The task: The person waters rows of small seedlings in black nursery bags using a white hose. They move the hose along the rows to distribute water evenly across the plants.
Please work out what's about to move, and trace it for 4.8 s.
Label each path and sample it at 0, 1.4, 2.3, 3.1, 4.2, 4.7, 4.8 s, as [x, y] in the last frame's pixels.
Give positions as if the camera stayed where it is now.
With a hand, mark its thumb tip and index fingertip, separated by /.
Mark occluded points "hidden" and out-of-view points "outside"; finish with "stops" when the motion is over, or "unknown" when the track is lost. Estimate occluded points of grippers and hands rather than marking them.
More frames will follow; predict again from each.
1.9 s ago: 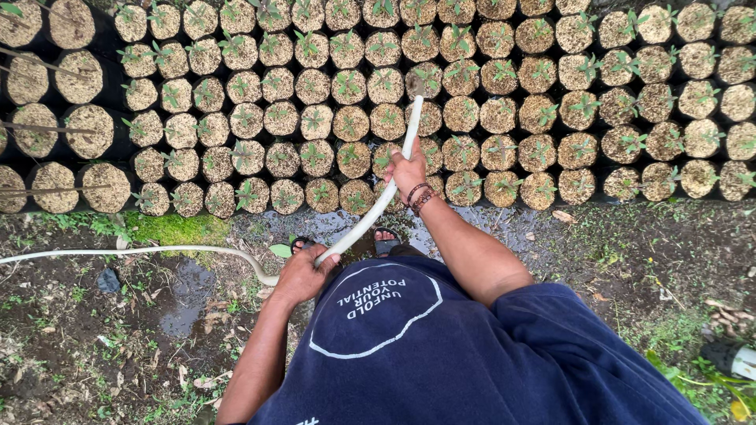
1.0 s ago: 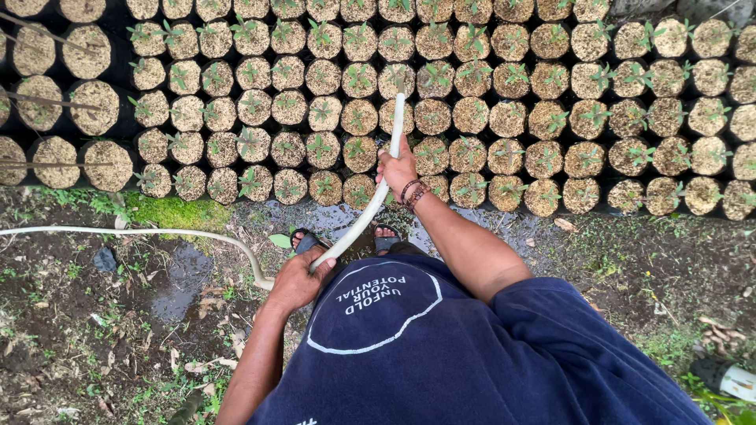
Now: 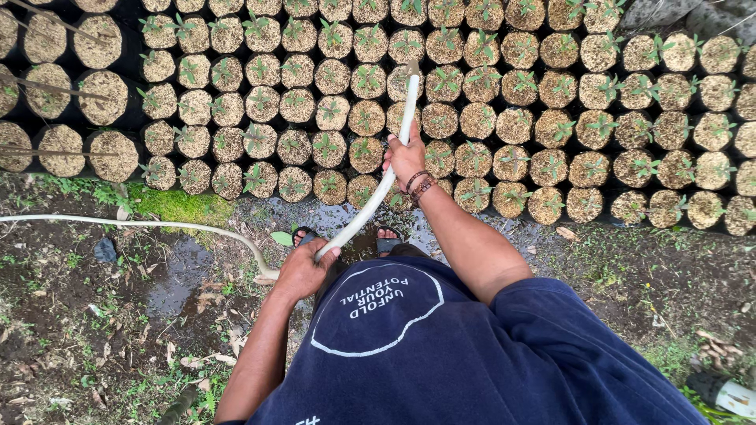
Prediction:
white garden hose: [356, 226] [356, 232] [355, 230] [340, 234] stops
left hand: [339, 252]/[331, 250] [334, 263]/[326, 254] [334, 264]/[328, 260] [321, 275]/[318, 273] stops
right hand: [390, 139]/[414, 119] [378, 156]/[401, 132] [374, 149]/[399, 127] [345, 156]/[365, 126] [359, 156]/[377, 130] [349, 157]/[367, 131] [351, 157]/[370, 131]

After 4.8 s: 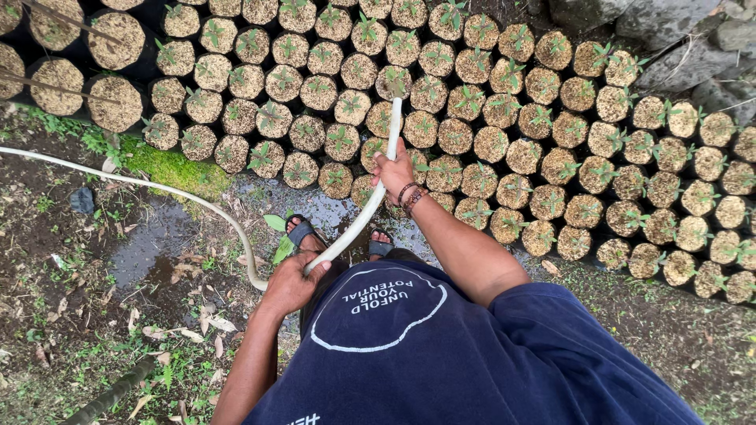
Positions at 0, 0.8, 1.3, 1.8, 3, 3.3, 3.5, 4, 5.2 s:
white garden hose: [352, 230] [354, 225] [345, 229] [331, 235] [340, 232] [341, 232] [341, 236] [336, 239] [335, 233]
left hand: [329, 265]/[323, 262] [333, 256]/[325, 252] [325, 267]/[320, 264] [313, 277]/[310, 277] [322, 267]/[314, 263] [322, 269]/[315, 265] stops
right hand: [376, 155]/[399, 135] [384, 142]/[409, 122] [361, 147]/[386, 123] [342, 155]/[364, 127] [358, 140]/[377, 115] [363, 146]/[383, 123] [361, 152]/[382, 128] [354, 153]/[376, 129] [350, 145]/[371, 118]

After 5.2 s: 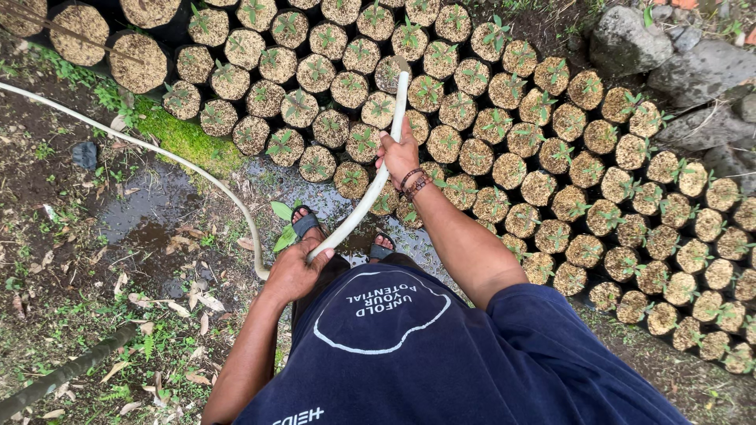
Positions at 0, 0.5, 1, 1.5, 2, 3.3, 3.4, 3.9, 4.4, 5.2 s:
white garden hose: [353, 220] [353, 225] [347, 237] [341, 240] [339, 235] [349, 234] [347, 233] [351, 234] [348, 238] [348, 231]
left hand: [332, 253]/[323, 248] [330, 257]/[323, 252] [316, 272]/[308, 274] [310, 278]/[301, 280] [312, 273]/[305, 272] [321, 271]/[314, 271] [321, 270]/[313, 270] [323, 269]/[315, 272] [317, 275]/[309, 277] [319, 270]/[313, 270]
right hand: [382, 137]/[405, 114] [385, 145]/[409, 126] [372, 173]/[390, 156] [358, 177]/[373, 158] [359, 165]/[379, 144] [369, 164]/[390, 143] [368, 162]/[388, 142] [376, 168]/[390, 152] [366, 174]/[381, 155] [369, 158]/[387, 139]

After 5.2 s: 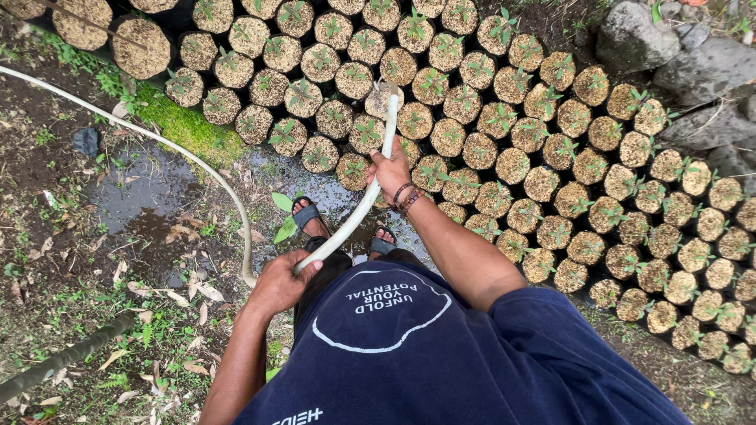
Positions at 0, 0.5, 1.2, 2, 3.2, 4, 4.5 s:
white garden hose: [350, 227] [354, 222] [357, 218] [342, 233] [333, 228] [345, 226] [339, 226]
left hand: [320, 266]/[314, 265] [327, 260]/[321, 258] [331, 254]/[324, 251] [315, 276]/[309, 279] [311, 273]/[306, 275] [323, 266]/[318, 270] [319, 267]/[315, 270]
right hand: [372, 153]/[391, 134] [381, 148]/[405, 128] [387, 138]/[413, 119] [356, 164]/[379, 140] [340, 152]/[363, 124] [359, 148]/[380, 122] [349, 143]/[372, 114]

